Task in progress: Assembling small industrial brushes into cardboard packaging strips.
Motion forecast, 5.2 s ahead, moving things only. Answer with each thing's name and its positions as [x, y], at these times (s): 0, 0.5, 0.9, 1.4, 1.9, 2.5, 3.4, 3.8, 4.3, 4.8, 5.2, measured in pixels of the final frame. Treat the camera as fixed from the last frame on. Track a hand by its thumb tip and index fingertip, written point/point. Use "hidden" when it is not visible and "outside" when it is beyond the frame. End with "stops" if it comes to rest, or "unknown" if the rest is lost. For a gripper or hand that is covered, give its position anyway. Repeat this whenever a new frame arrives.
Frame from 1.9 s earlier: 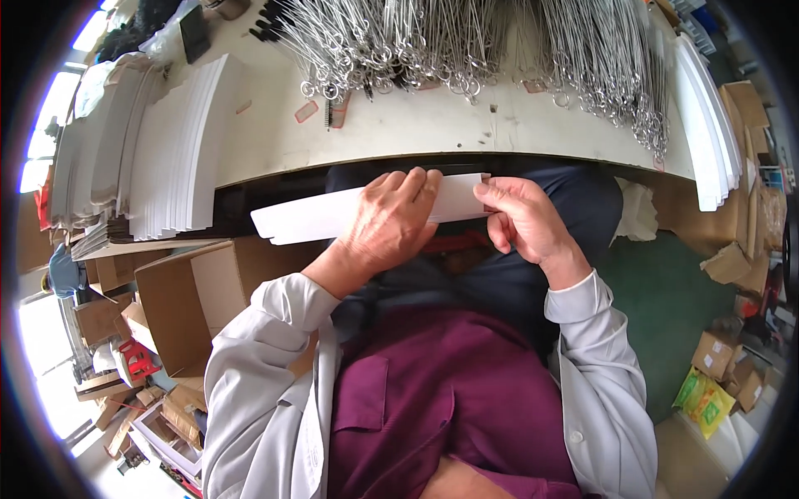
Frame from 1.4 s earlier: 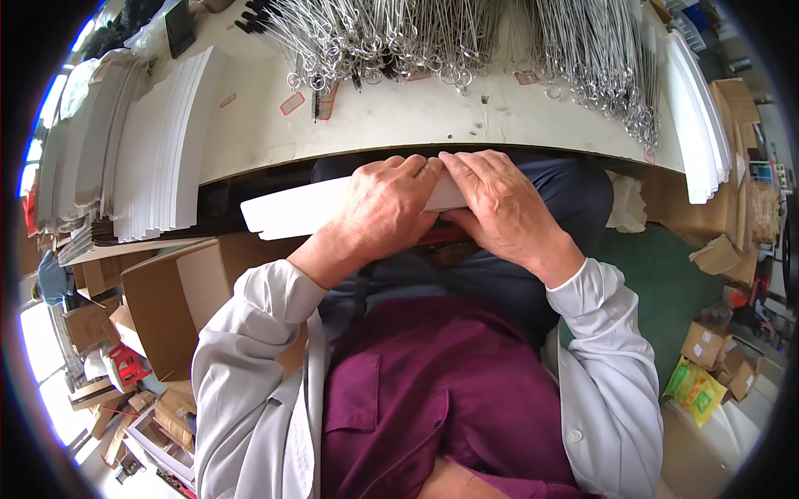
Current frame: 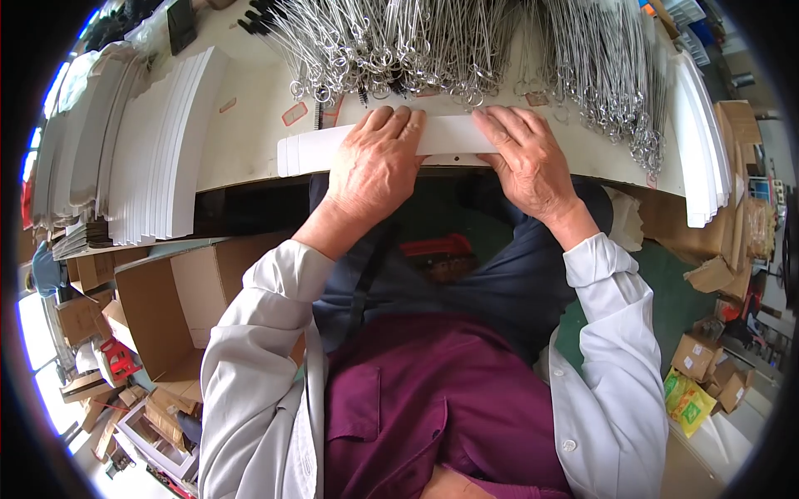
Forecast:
long white cardboard box: [418, 135] [421, 146] [415, 146] [404, 216] [404, 213] [412, 239] [410, 249] [413, 248] [412, 248] [409, 248] [402, 245]
left hand: [423, 156]/[419, 112] [385, 178]/[384, 128] [316, 175]/[322, 133] [416, 233]/[406, 185] [418, 238]/[391, 205] [433, 250]/[420, 199] [431, 253]/[413, 206] [432, 253]/[415, 220] [432, 253]/[414, 216] [425, 254]/[409, 216] [415, 266]/[402, 219]
right hand: [486, 155]/[478, 113] [469, 173]/[477, 119] [502, 166]/[519, 116] [458, 208]/[441, 181] [458, 215]/[470, 186] [436, 232]/[434, 237] [425, 234]/[425, 221] [433, 226]/[434, 230] [425, 239]/[426, 218] [409, 259]/[415, 215] [443, 213]/[438, 191]

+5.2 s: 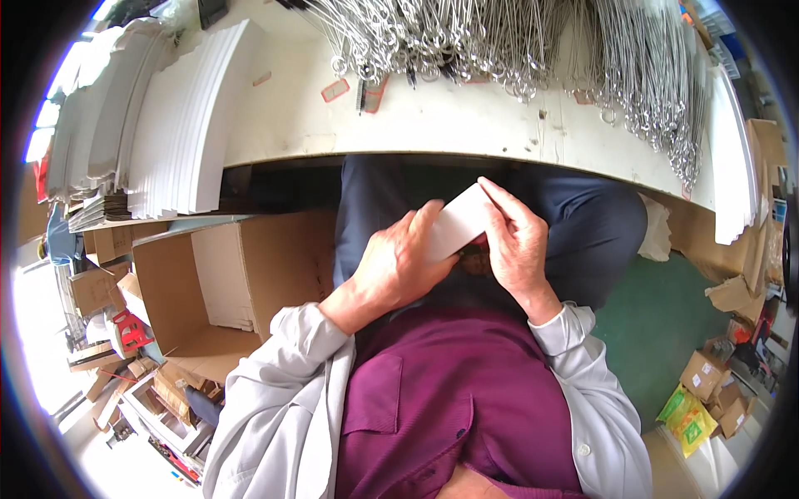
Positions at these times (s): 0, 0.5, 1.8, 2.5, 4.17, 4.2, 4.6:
long white cardboard box: [439, 235] [267, 152] [289, 105] stops
set of black-bristled wire brushes: hidden hidden hidden hidden [662, 141] [660, 140] [644, 122]
left hand: [450, 257]/[440, 208] [290, 91]/[253, 88] [506, 86]/[500, 95] unknown
right hand: [484, 204]/[480, 182] [555, 123]/[556, 117] [535, 83]/[547, 63] [498, 64]/[512, 25] [669, 144]/[629, 126] [665, 142]/[629, 124] [639, 129]/[615, 119]

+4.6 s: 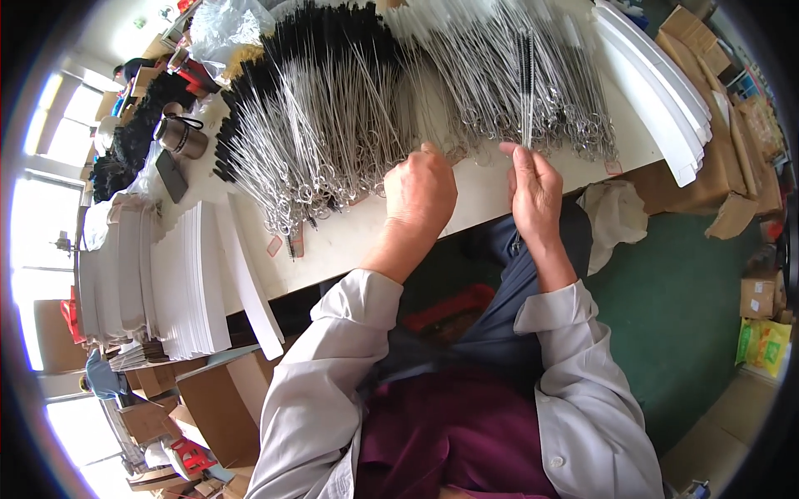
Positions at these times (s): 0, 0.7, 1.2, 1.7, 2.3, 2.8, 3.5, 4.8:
set of black-bristled wire brushes: [526, 135] [513, 135] [477, 111] [478, 120] [368, 246] [363, 230] [380, 242] [364, 274]
set of white-bristled wire brushes: [422, 106] [391, 61] [326, 46] [272, 179] [313, 299] [353, 259] [362, 254] [364, 280]
left hand: [443, 164]/[428, 170] [385, 88]/[387, 79] outside [123, 128]/[165, 116] [188, 160]/[211, 149] [247, 169]/[259, 164] [271, 186]/[271, 187] [366, 268]/[377, 271]
right hand: [519, 147]/[500, 150] [515, 147]/[497, 154] [472, 95]/[456, 107] [468, 107]/[450, 124] [338, 187]/[319, 234] [387, 253]/[373, 283] [404, 268]/[391, 289] [388, 294]/[379, 284]

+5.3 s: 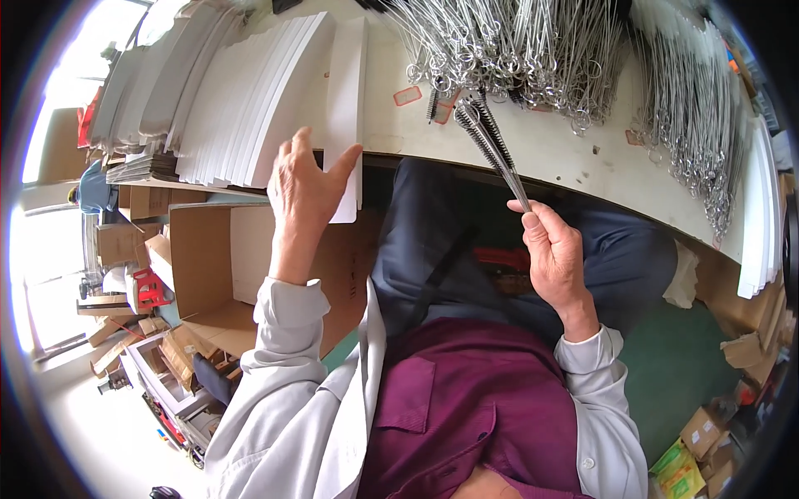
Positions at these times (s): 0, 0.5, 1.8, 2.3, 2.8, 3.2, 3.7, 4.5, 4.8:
long white cardboard box: [343, 112] [349, 111] [313, 98] [299, 111] [288, 111] [273, 100] [314, 91] [321, 125] [377, 140]
set of black-bristled wire brushes: [514, 185] [510, 188] [461, 228] [460, 221] [459, 224] [462, 226] [459, 226] [422, 184] hidden
set of white-bristled wire brushes: [517, 195] [513, 197] [468, 235] [468, 232] [468, 236] [471, 239] [469, 237] [462, 211] [494, 210]
left hand: [352, 147]/[304, 129] [360, 160]/[338, 153] [354, 108]/[372, 90] [337, 107]/[356, 87] [331, 115]/[350, 91] [316, 117]/[355, 89] [359, 112]/[393, 94] [337, 115]/[374, 112] [413, 146]/[456, 148]
right hand: [525, 215]/[513, 204] [521, 218]/[510, 211] [490, 254]/[481, 261] [489, 251]/[477, 262] [487, 252]/[473, 268] [490, 252]/[474, 274] [493, 252]/[477, 275] [503, 263]/[510, 244] [498, 215]/[501, 208]

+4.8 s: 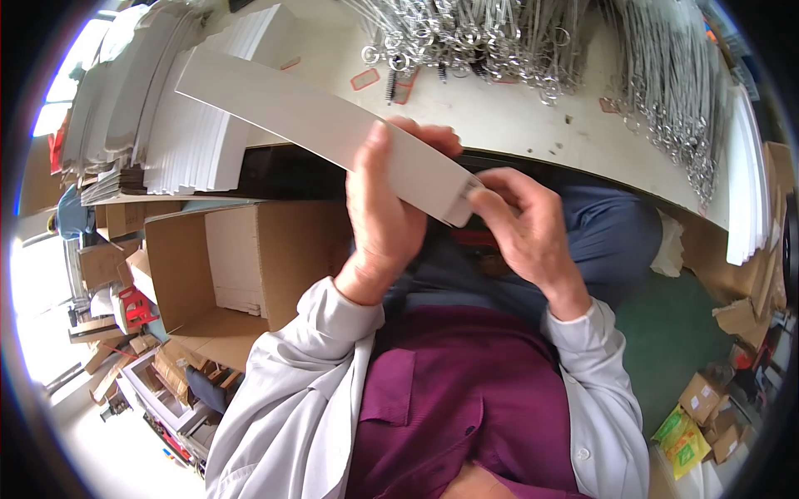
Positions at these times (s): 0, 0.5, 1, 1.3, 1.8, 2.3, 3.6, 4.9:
long white cardboard box: [325, 125] [368, 133] [401, 231] [399, 241] [408, 246] [445, 239] [450, 245] [461, 234]
set of white-bristled wire brushes: [464, 190] [483, 202] [499, 213] [497, 215] [489, 219] [482, 217] [481, 212] hidden
left hand: [370, 129]/[418, 127] [480, 235]/[481, 223] [447, 246]/[468, 196] [450, 241]/[457, 195] [452, 246]/[455, 201] [458, 247]/[450, 217] [467, 250]/[457, 224] [483, 250]/[473, 191]
right hand: [468, 194]/[472, 186] [489, 179]/[493, 193] [480, 214]/[494, 206] [522, 199]/[529, 191] [523, 192]/[505, 194] [485, 211]/[485, 200] [482, 216]/[490, 206] [500, 225]/[488, 214]

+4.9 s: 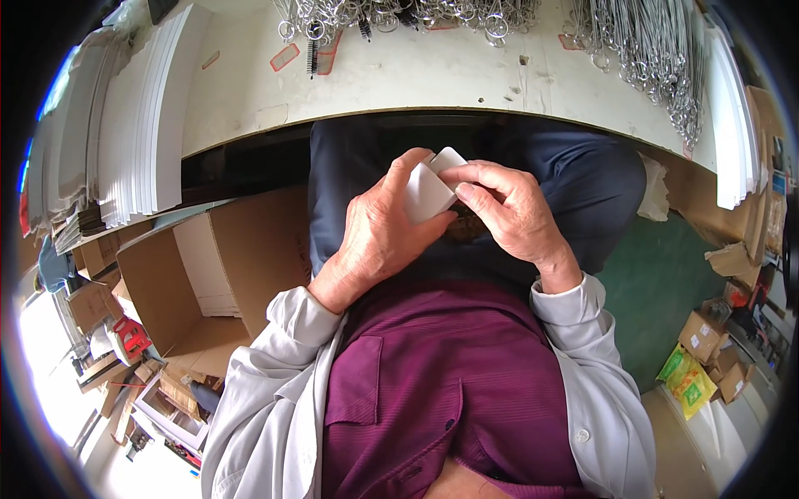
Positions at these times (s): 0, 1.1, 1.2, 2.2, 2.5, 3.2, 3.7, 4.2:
long white cardboard box: [418, 203] [422, 212] [425, 211] [417, 202] [428, 197] [153, 139] [95, 152] hidden
left hand: [446, 216]/[425, 154] [441, 215]/[421, 174] [444, 216]/[423, 174] [430, 210]/[410, 164] [440, 209]/[419, 166] [158, 168]/[146, 155] [102, 150]/[92, 143] [90, 265]/[84, 255]
right hand: [460, 188]/[445, 177] [436, 189]/[439, 187] [441, 184]/[443, 185] [421, 209]/[424, 165] [440, 193]/[433, 165] [470, 92]/[466, 84] [471, 95]/[471, 90] [444, 95]/[446, 97]

